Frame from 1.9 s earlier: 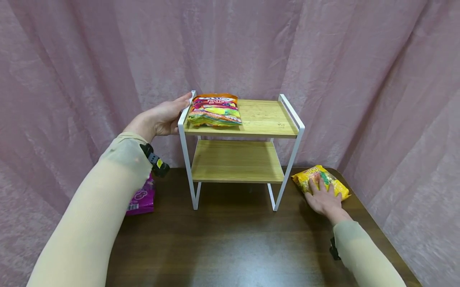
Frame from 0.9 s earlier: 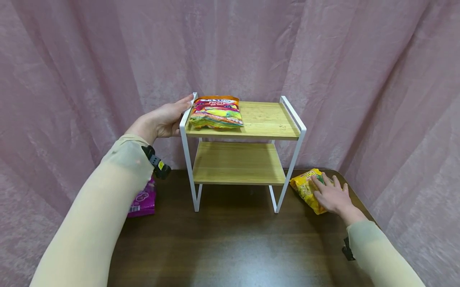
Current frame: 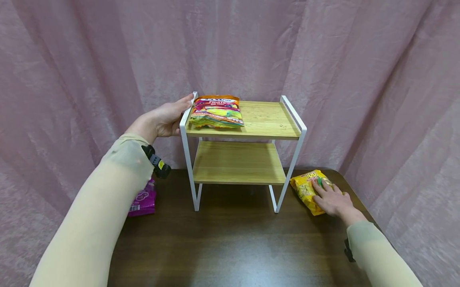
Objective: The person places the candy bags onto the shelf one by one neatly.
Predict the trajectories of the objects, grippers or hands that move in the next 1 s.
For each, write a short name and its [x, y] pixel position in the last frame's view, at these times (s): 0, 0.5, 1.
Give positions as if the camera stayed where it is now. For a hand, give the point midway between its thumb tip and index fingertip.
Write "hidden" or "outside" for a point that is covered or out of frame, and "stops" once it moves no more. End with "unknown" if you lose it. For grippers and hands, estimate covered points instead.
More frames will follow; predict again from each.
right hand: [309, 188] [308, 190] [307, 197]

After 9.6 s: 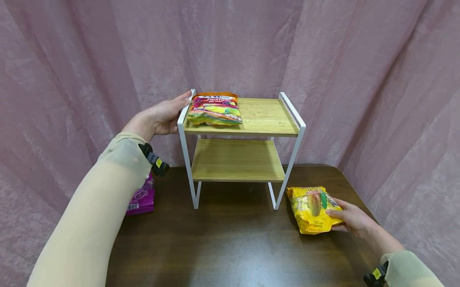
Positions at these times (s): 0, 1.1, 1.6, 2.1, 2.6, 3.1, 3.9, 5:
yellow mango candy bag: [314, 210] [315, 209] [318, 206] [323, 201] [327, 192] [334, 181] [345, 163] [357, 134]
right hand: [324, 204] [325, 203] [328, 200] [333, 196] [336, 187] [344, 177] [358, 159] [370, 131]

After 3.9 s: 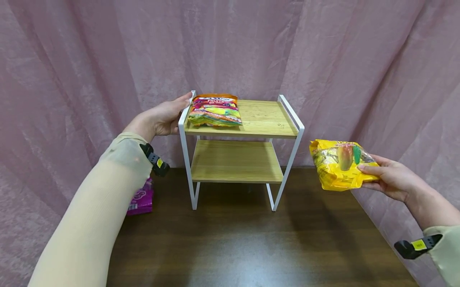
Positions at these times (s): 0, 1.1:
yellow mango candy bag: [342, 165] [354, 136]
right hand: [354, 161] [367, 133]

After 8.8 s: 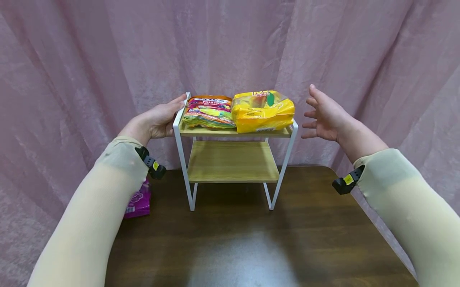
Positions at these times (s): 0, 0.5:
right hand: [305, 93] [286, 104]

